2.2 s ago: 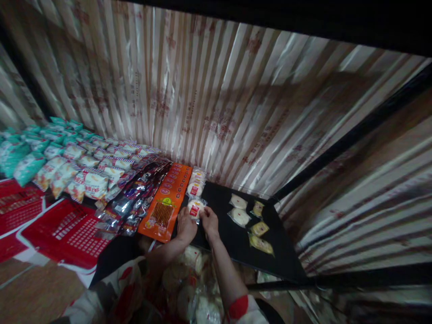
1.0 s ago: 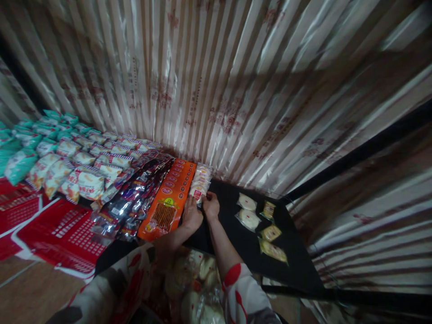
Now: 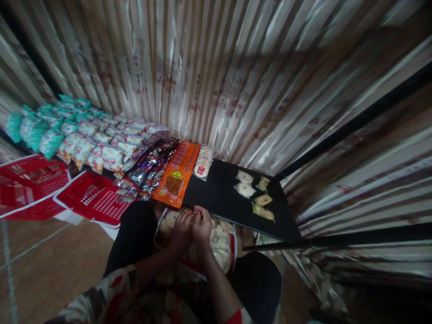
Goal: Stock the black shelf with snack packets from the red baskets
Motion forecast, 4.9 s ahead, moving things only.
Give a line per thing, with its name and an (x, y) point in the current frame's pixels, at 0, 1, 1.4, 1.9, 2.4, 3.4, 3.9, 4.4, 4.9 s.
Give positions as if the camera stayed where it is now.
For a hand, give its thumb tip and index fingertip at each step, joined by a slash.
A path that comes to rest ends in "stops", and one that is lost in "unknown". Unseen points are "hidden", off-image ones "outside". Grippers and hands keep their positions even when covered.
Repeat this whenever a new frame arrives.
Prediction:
round white pastry packet with red label: hidden hidden (177, 232) (192, 224) (201, 220) (202, 203) (204, 186) (204, 174) (203, 173)
left hand: (191, 224)/(197, 214) (170, 226)/(173, 216) (175, 224)/(176, 211) (186, 221)/(188, 215) (198, 215)/(193, 211) (197, 200)/(200, 195) (198, 183)/(199, 178) (198, 178)/(200, 169) (198, 179)/(201, 172)
right hand: (199, 213)/(194, 209) (174, 226)/(171, 217) (182, 222)/(178, 218) (198, 216)/(196, 216) (213, 215)/(210, 218) (210, 207)/(212, 203) (208, 189)/(207, 190) (207, 179)/(206, 181) (206, 177)/(207, 178)

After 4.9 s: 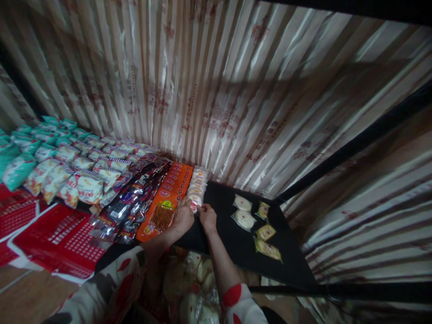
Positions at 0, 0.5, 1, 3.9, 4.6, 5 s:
round white pastry packet with red label: hidden hidden hidden (198, 258) (193, 250) (196, 235)
left hand: (189, 210)/(193, 201) (189, 214)/(195, 204) (199, 251)/(206, 243) (197, 275)/(194, 265) (184, 253)/(187, 252) (188, 233)/(190, 233)
right hand: (199, 207)/(199, 207) (199, 208)/(200, 207) (206, 244)/(202, 236) (206, 268)/(206, 273) (203, 258)/(208, 247) (202, 242)/(201, 237)

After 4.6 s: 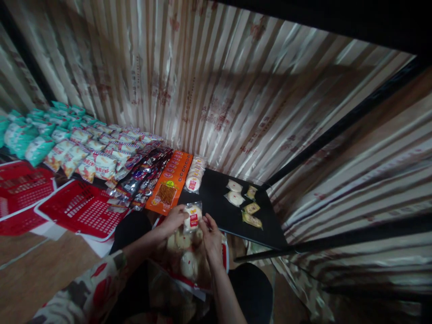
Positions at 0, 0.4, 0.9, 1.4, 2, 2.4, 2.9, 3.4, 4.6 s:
round white pastry packet with red label: (193, 217) (195, 207) (194, 196) (193, 191) stops
left hand: (187, 217)/(189, 215) (189, 203)/(191, 203) (186, 198)/(189, 191) (188, 197)/(191, 190) (188, 201)/(192, 191) (193, 215)/(197, 206) (184, 250)/(190, 239) (171, 249)/(171, 238) (183, 243)/(189, 240)
right hand: (202, 220)/(205, 215) (201, 210)/(200, 208) (200, 197)/(199, 197) (199, 192)/(198, 192) (198, 192)/(200, 191) (200, 206)/(199, 201) (189, 238)/(183, 231) (177, 245)/(178, 235) (191, 242)/(189, 237)

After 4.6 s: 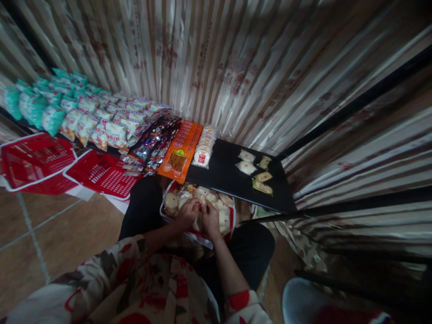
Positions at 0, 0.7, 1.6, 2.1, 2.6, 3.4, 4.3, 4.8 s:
round white pastry packet with red label: (200, 214) (210, 198) (202, 177) (201, 169) (201, 165) (202, 159) stops
left hand: (195, 204)/(201, 202) (201, 200)/(203, 192) (195, 176)/(195, 164) (194, 168)/(196, 160) (196, 173)/(201, 164) (199, 169)/(203, 159) (203, 175)/(206, 170) (193, 210)/(196, 203)
right hand: (203, 204)/(200, 200) (219, 199)/(218, 196) (209, 177)/(207, 176) (207, 169)/(206, 170) (207, 166)/(207, 166) (207, 161)/(207, 162) (208, 169)/(210, 164) (197, 203)/(194, 197)

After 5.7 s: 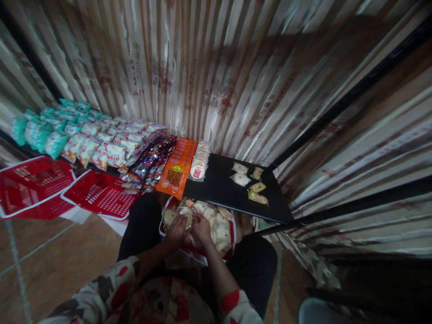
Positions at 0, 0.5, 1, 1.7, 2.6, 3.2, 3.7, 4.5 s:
round white pastry packet with red label: (188, 222) (191, 216) (196, 210) (212, 199) (204, 185) (198, 179) stops
left hand: (185, 231)/(188, 219) (189, 218)/(192, 212) (195, 207)/(196, 204) (208, 203)/(209, 201) (196, 198)/(195, 189) (196, 195)/(198, 186) (195, 196)/(199, 186) (194, 192)/(198, 183)
right hand: (196, 218)/(191, 215) (198, 216)/(195, 210) (204, 213)/(204, 211) (221, 204)/(221, 202) (209, 182)/(209, 182) (204, 177)/(203, 177) (202, 181)/(206, 175) (201, 181)/(206, 174)

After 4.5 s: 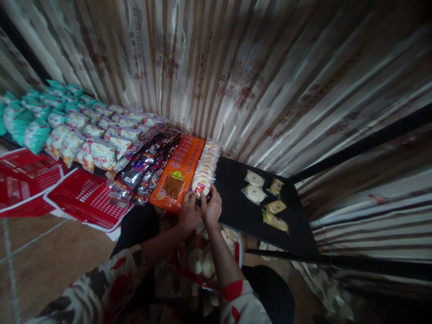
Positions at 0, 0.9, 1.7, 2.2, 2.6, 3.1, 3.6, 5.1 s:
round white pastry packet with red label: hidden hidden hidden hidden (183, 246) (193, 248) (198, 244) (201, 193)
left hand: (195, 208)/(200, 196) (183, 242)/(189, 239) (170, 239)/(169, 227) (173, 240)/(173, 228) (180, 238)/(183, 232) (189, 238)/(196, 231) (187, 239)/(192, 226) (195, 202)/(193, 185)
right hand: (204, 194)/(211, 185) (199, 224)/(196, 218) (172, 244)/(168, 241) (174, 245)/(169, 238) (176, 250)/(176, 237) (197, 245)/(194, 238) (208, 244)/(201, 239) (205, 197)/(206, 197)

